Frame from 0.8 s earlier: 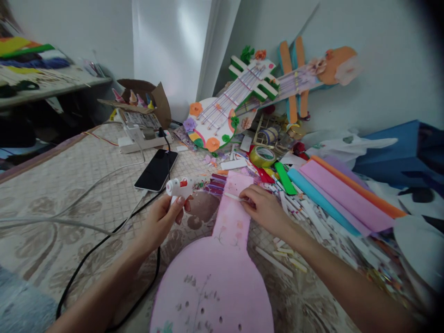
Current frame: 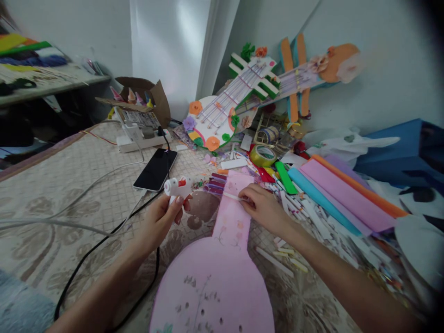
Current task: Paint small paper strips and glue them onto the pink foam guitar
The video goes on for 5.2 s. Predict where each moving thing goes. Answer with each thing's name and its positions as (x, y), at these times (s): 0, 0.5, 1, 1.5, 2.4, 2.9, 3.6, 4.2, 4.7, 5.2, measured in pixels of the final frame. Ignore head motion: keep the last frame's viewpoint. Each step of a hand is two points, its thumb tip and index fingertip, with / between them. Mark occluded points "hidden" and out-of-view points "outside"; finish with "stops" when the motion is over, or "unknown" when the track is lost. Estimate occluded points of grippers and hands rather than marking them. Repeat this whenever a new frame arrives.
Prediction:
white hot glue gun: (180, 187) (179, 186) (180, 187) (180, 187) (202, 183) (213, 182) (226, 180) (227, 182) (227, 182) (222, 180)
left hand: (184, 197)/(189, 208) (184, 198)/(189, 209) (184, 198)/(189, 209) (183, 198)/(187, 212) (214, 201)/(216, 196) unknown
right hand: (243, 200)/(239, 202) (244, 201)/(240, 203) (243, 201)/(239, 203) (243, 201)/(240, 205) (261, 215)/(251, 205) (258, 210)/(251, 204) (252, 204)/(250, 203) (253, 204)/(251, 203) stops

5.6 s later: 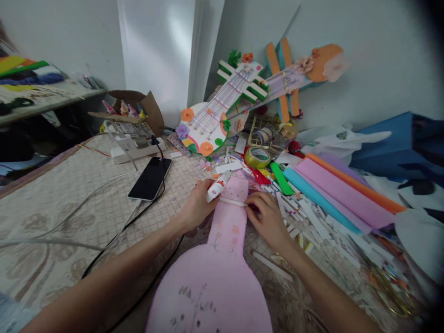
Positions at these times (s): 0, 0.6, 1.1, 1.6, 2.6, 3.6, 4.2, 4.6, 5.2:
white hot glue gun: (217, 187) (216, 186) (216, 187) (219, 184) (215, 183) (220, 192) (187, 192) (194, 201) (199, 202)
left hand: (216, 197)/(218, 193) (215, 197)/(216, 192) (217, 198)/(217, 193) (219, 196)/(215, 190) (218, 193)/(216, 189) (218, 203)/(225, 196) (203, 210)/(207, 211) (208, 222)/(214, 224) (207, 221)/(212, 224)
right hand: (248, 207)/(245, 207) (252, 206)/(248, 201) (253, 213)/(244, 203) (253, 217)/(240, 206) (247, 214)/(229, 208) (253, 212)/(236, 205) (280, 230)/(271, 224) (230, 199)/(229, 203) (230, 198)/(231, 209)

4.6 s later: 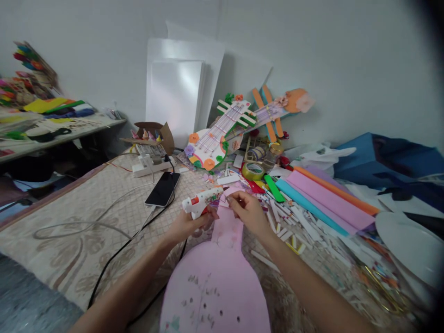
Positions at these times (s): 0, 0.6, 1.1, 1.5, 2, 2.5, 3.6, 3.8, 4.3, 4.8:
white hot glue gun: (201, 201) (204, 202) (207, 204) (205, 204) (187, 194) stops
left hand: (212, 216)/(216, 219) (211, 216)/(215, 220) (216, 218)/(219, 222) (214, 217)/(216, 221) (202, 206)/(202, 211) (200, 207)/(202, 210) stops
right hand: (228, 198)/(228, 203) (228, 198)/(229, 207) (237, 194)/(236, 205) (227, 210)/(230, 220) (247, 199)/(244, 215) (279, 203)/(279, 195) (307, 237)/(310, 224) (318, 243)/(315, 245) (321, 248)/(320, 240) (309, 252)/(310, 249)

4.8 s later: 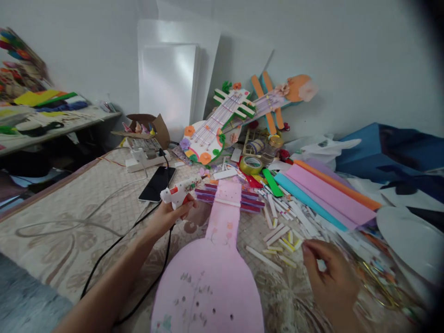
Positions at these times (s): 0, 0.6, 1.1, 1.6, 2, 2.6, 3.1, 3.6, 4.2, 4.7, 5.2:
white hot glue gun: (180, 191) (180, 192) (180, 195) (185, 202) (182, 198) (185, 197) stops
pale pink paper strip: (273, 232) (273, 232) (273, 232) (273, 232) (273, 232) (273, 232) (273, 232) (274, 232) (276, 225) (268, 277) (267, 277)
left hand: (194, 203)/(194, 203) (193, 202)/(197, 202) (195, 203)/(195, 200) (203, 210)/(201, 210) (199, 214)/(201, 209) (199, 209)/(200, 208) (199, 207)/(201, 208) (198, 208)/(194, 217) (198, 208)/(196, 214) (198, 207)/(201, 208) (200, 208)/(202, 209)
right hand: (307, 249)/(307, 247) (298, 266)/(290, 257) (310, 251)/(305, 245) (308, 229)/(303, 228) (294, 224)/(290, 224) (291, 221)/(286, 223) (292, 226)/(289, 230) (284, 226)/(280, 227) (292, 231)/(288, 230) (289, 294)/(282, 288) (283, 293)/(281, 291)

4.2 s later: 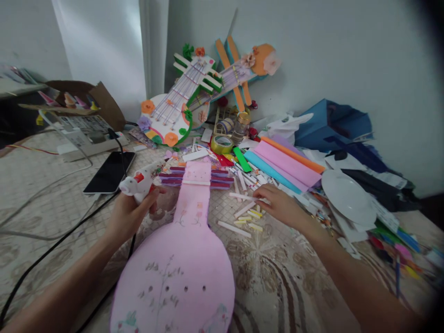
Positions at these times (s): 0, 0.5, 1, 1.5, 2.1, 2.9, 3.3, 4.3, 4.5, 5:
white hot glue gun: (141, 182) (138, 180) (141, 180) (140, 182) (150, 182) (145, 180) (125, 213) (133, 209) (120, 204) (136, 163)
pale pink paper strip: (243, 197) (235, 244) (235, 245) (215, 203) (192, 192) (194, 190) (215, 209) (232, 227) stops
left hand: (159, 192)/(158, 199) (158, 191)/(163, 192) (160, 192)/(165, 193) (158, 192)/(160, 196) (162, 193)/(164, 196) (157, 190)/(157, 192) (134, 227)/(136, 222) (136, 225)/(130, 223) (126, 218)/(120, 222) (145, 176)/(141, 171)
right hand: (257, 200)/(254, 201) (255, 254)/(249, 251) (250, 255)/(248, 254) (231, 207)/(229, 208) (213, 189)/(210, 189) (210, 194)/(209, 194) (229, 213)/(231, 214) (248, 234)/(248, 232) stops

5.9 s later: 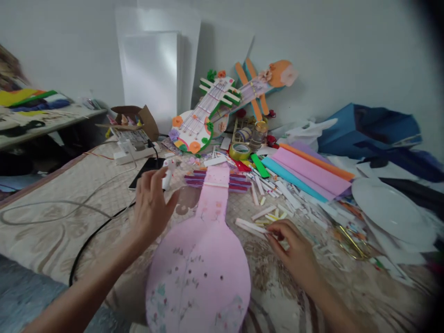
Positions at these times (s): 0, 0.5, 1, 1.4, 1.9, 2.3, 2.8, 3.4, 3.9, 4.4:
pale pink paper strip: (253, 227) (264, 236) (257, 251) (247, 249) (237, 227) (255, 247) (260, 245) (267, 245) stops
left hand: (177, 191)/(171, 171) (257, 325)/(270, 297) (197, 217)/(194, 201) (189, 215)/(187, 204) (186, 211)/(185, 199) (217, 245)/(226, 233) (251, 274)/(257, 275) (260, 291)/(256, 297) (253, 241)/(247, 248) (258, 239)/(250, 246)
right hand: (269, 235)/(267, 233) (280, 247)/(278, 245) (269, 260)/(267, 260) (252, 263)/(244, 245) (247, 243)/(244, 238) (273, 259)/(270, 258) (279, 257)/(272, 253) (297, 248)/(290, 243) (350, 235)/(351, 234) (276, 177)/(278, 173)

